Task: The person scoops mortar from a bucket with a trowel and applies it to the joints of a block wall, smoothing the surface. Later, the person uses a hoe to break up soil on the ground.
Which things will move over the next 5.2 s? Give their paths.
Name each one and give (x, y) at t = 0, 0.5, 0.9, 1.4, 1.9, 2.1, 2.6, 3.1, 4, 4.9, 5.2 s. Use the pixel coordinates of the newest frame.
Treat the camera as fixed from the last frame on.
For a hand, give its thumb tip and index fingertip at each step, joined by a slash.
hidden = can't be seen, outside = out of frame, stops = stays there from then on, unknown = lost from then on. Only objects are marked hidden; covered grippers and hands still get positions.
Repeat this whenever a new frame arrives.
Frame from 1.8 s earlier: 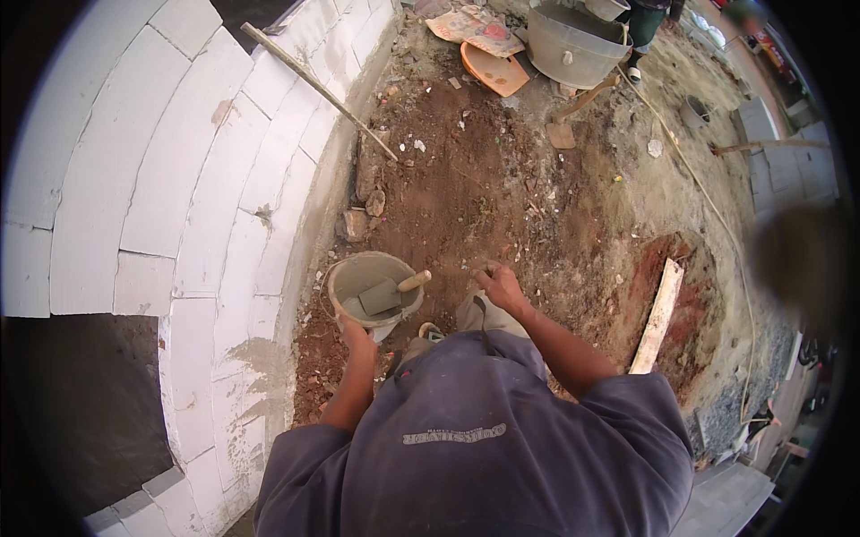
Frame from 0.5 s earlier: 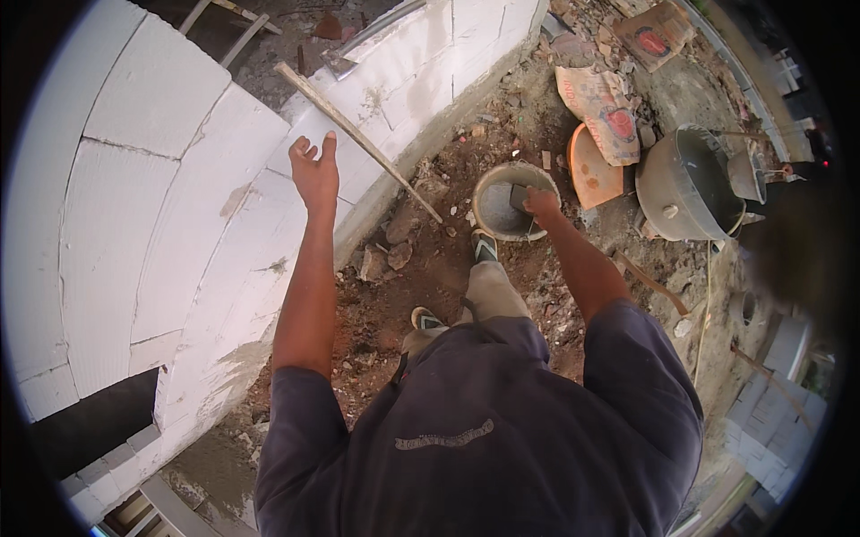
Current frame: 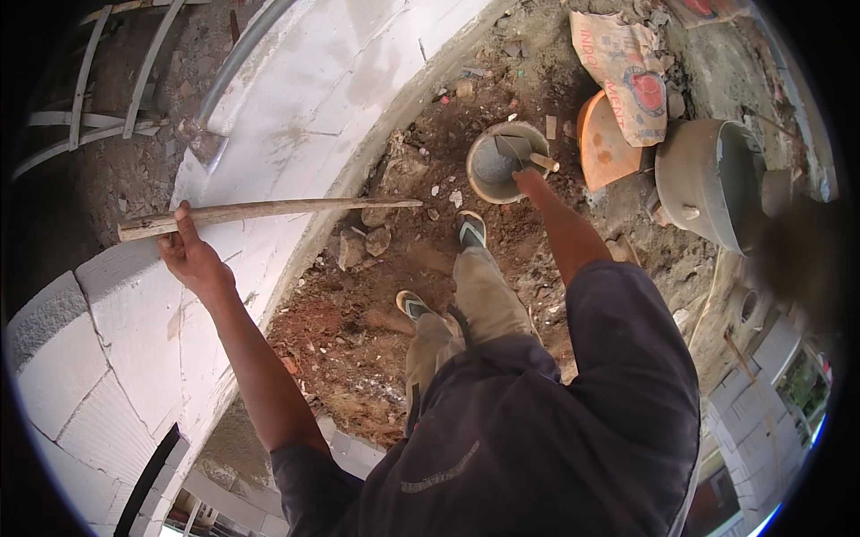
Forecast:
long pointed wooden stick: (269, 209) (274, 205) (315, 277) (354, 476) (339, 448) (339, 437) (332, 423) (334, 407) (351, 365) (340, 364) (339, 366)
metal hatchet: (231, 74) (209, 88) (230, 105) (336, 339) (317, 449) (309, 448) (320, 425) (349, 426) (364, 365) (367, 383) (375, 391)
left hand: (181, 208)/(183, 218) (194, 211)/(193, 213) (246, 338)/(240, 328) (319, 532)/(328, 531) (338, 497)/(328, 500) (337, 476)/(326, 475) (335, 453)/(328, 448) (336, 433)/(331, 429) (360, 379)/(358, 375) (348, 382)/(347, 377) (348, 379)/(346, 375)
right hand: (509, 182)/(521, 171) (286, 38)/(265, 6) (295, 65)/(301, 41) (367, 316)/(383, 310) (333, 430)/(340, 425) (327, 435)/(333, 431) (337, 422)/(346, 422) (365, 423)/(372, 425) (375, 364)/(380, 365) (376, 377)/(380, 380) (381, 377)/(383, 378)

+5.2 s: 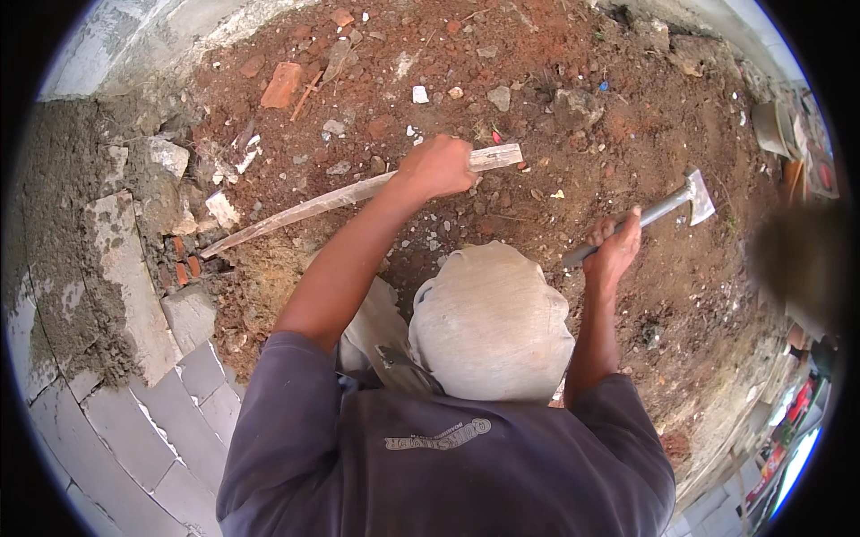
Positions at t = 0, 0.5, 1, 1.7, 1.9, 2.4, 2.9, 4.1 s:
long pointed wooden stick: (360, 192) (343, 198) (343, 200) (341, 204) stops
metal hatchet: (653, 215) (641, 218) (570, 189) (662, 216) (603, 203) (551, 190) (551, 194) (695, 263)
left hand: (467, 175)/(461, 167) (478, 178)/(475, 173) (473, 181)/(471, 175) (468, 185)/(465, 179) (468, 185)/(466, 179) (468, 185)/(466, 175) (464, 191)/(461, 181) (467, 193)/(462, 177)
right hand: (639, 209)/(619, 222) (597, 213)/(596, 229) (588, 221)/(584, 233) (638, 209)/(635, 217) (591, 225)/(587, 235) (587, 232)/(587, 241) (572, 241)/(574, 241) (668, 234)/(661, 236)

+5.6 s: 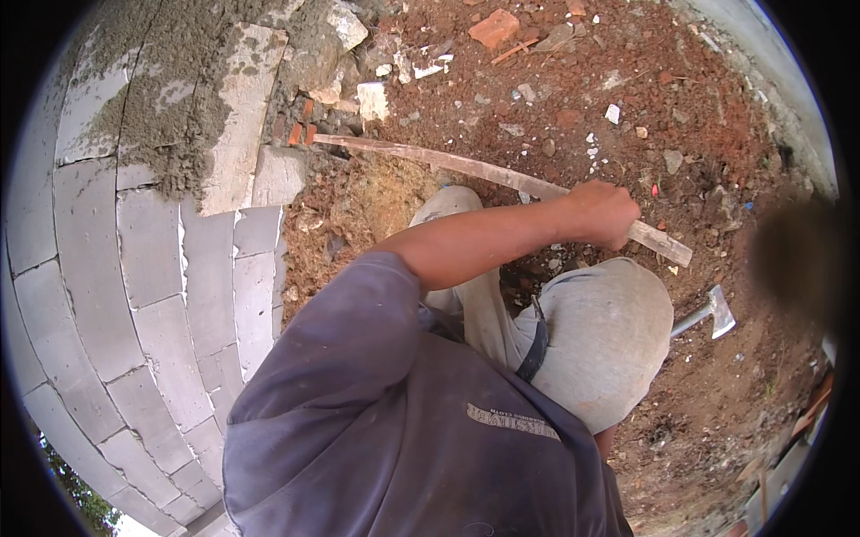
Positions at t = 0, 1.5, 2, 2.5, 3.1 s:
long pointed wooden stick: (504, 176) (501, 176) (536, 185) (513, 178) (507, 175)
metal hatchet: (693, 320) (618, 247) (713, 349) (717, 355) (711, 345)
left hand: (611, 231)/(611, 225) (606, 224)/(605, 217) (604, 221)/(604, 206) (608, 227)/(612, 219) (608, 229)/(615, 219)
right hand: (673, 335)/(668, 347) (657, 325)/(649, 329) (692, 338)/(689, 337) (690, 337)/(684, 343) (686, 334)/(687, 336)

